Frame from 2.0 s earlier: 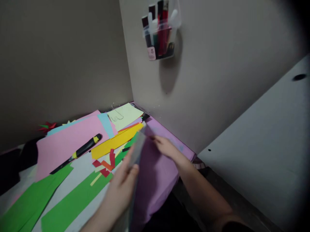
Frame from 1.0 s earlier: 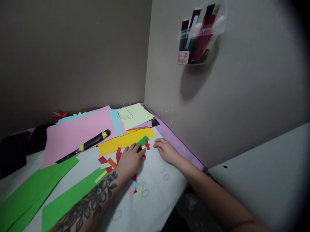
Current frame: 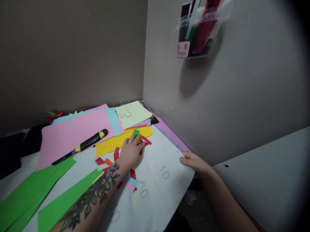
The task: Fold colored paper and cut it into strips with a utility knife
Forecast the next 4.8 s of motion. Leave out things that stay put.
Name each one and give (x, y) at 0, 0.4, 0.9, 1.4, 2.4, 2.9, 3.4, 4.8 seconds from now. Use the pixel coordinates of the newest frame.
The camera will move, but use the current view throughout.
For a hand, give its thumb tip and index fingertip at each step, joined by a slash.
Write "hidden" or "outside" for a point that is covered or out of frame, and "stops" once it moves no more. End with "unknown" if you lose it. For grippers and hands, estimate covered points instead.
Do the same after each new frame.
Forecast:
white numbered cloth mat: (119, 193) (116, 197) (118, 194) (118, 195) (120, 192) (119, 195) (113, 219) (84, 217)
pile of colored paper scraps: (125, 164) (129, 167) (130, 167) (131, 167) (132, 166) (132, 167) (130, 156) (121, 151)
left hand: (137, 150)/(145, 145) (145, 143)/(146, 142) (146, 143)/(146, 143) (146, 143)/(147, 143) (145, 143)/(146, 142) (146, 141)/(146, 142) (128, 131)/(129, 131) (81, 199)/(83, 183)
right hand: (179, 159)/(176, 163) (181, 162)/(172, 160) (183, 165)/(172, 160) (184, 167)/(174, 161) (187, 171)/(173, 159) (186, 171)/(173, 159) (162, 141)/(152, 135) (128, 184)/(117, 177)

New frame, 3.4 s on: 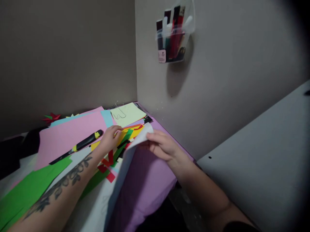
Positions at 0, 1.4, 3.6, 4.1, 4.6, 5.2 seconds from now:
white numbered cloth mat: (99, 197) (77, 205) stops
stack of wide green paper pieces: (30, 191) (30, 191) (30, 214) (21, 223) (37, 207) (51, 193)
narrow green paper strip: hidden hidden (67, 217) (84, 189) (103, 154) (119, 145)
pile of colored paper scraps: (119, 150) (115, 149) (120, 151) (120, 151) (118, 148) (129, 147)
left hand: (121, 131)/(123, 130) (77, 195)/(79, 180) (12, 214)/(14, 225) outside unknown
right hand: (146, 136)/(139, 132) (121, 179)/(111, 174) (99, 193)/(94, 177) (114, 177)/(109, 177) (112, 190)/(102, 174) (143, 147)/(141, 145)

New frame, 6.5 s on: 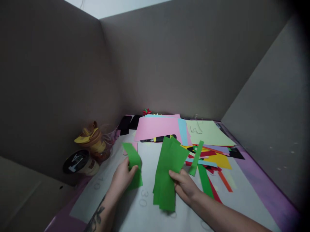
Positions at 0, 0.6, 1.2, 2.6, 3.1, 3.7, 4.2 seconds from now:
stack of wide green paper pieces: (169, 173) (155, 168) (149, 168) (151, 166) (151, 165) (149, 169) (149, 160)
left hand: (138, 166)/(136, 158) (152, 159)/(150, 154) (135, 167)/(130, 154) (137, 168)/(137, 163) (137, 166)/(136, 164) (143, 160)/(145, 154) (130, 160)/(128, 153)
right hand: (169, 170)/(166, 164) (165, 181)/(162, 158) (171, 165)/(166, 156) (169, 167)/(166, 158) (171, 164)/(167, 160) (169, 193)/(164, 175) (171, 164)/(168, 162)

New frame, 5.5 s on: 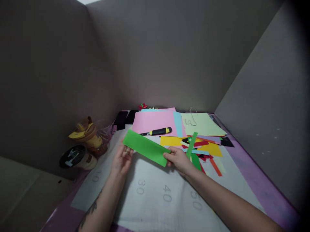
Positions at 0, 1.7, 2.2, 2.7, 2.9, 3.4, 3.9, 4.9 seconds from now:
stack of wide green paper pieces: (147, 148) (158, 160) (157, 159) (156, 158) (156, 160) (159, 160) stops
smartphone with purple case: (121, 118) (124, 112) (125, 110) (125, 108) (123, 106) (123, 114) (98, 184) (93, 186)
left hand: (128, 143)/(130, 141) (130, 107)/(129, 107) unknown
right hand: (162, 154)/(165, 156) (160, 159)/(167, 162) (161, 161)/(168, 163) (160, 162)/(163, 164) (160, 162)/(165, 164) (162, 159)/(166, 163) (161, 159)/(164, 162) (161, 159)/(163, 162)

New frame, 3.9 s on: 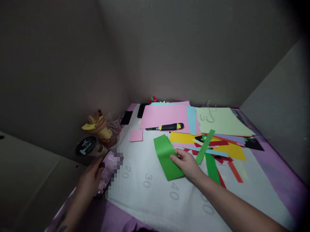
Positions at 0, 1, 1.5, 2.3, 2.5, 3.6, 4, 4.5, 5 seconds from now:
stack of wide green paper pieces: (168, 157) (167, 157) (167, 157) (169, 154) (166, 149) (164, 153) (164, 155) (164, 153) (160, 152)
left hand: (101, 167)/(103, 158) (103, 185)/(85, 172) (103, 187)/(91, 171) (151, 166)/(156, 155) (168, 142)/(174, 138) (98, 183)/(100, 174) (102, 179)/(103, 170) (112, 174)/(110, 163) (161, 148)/(166, 145)
right hand: (170, 155)/(172, 159) (169, 156)/(171, 159) (169, 155)/(171, 158) (172, 150)/(172, 152) (170, 151)/(171, 153) (168, 154)/(169, 157) (168, 154)/(169, 157) (168, 154)/(169, 157) (166, 158)/(167, 160)

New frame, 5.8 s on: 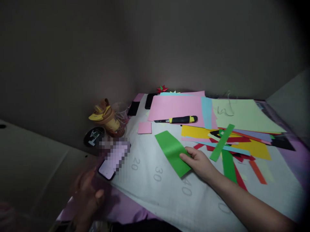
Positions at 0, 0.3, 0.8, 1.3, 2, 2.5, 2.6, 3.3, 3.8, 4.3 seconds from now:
stack of wide green paper pieces: (174, 153) (174, 152) (174, 152) (180, 150) (172, 134) (182, 133) (181, 138) (182, 142) (171, 136) (167, 136)
right hand: (179, 154)/(181, 158) (180, 154)/(181, 157) (180, 154)/(181, 157) (185, 150)/(181, 148) (181, 148)/(182, 151) (200, 142)/(204, 141) (200, 145)/(203, 143) (201, 147)/(202, 145) (185, 147)/(187, 146) (180, 156)/(181, 158)

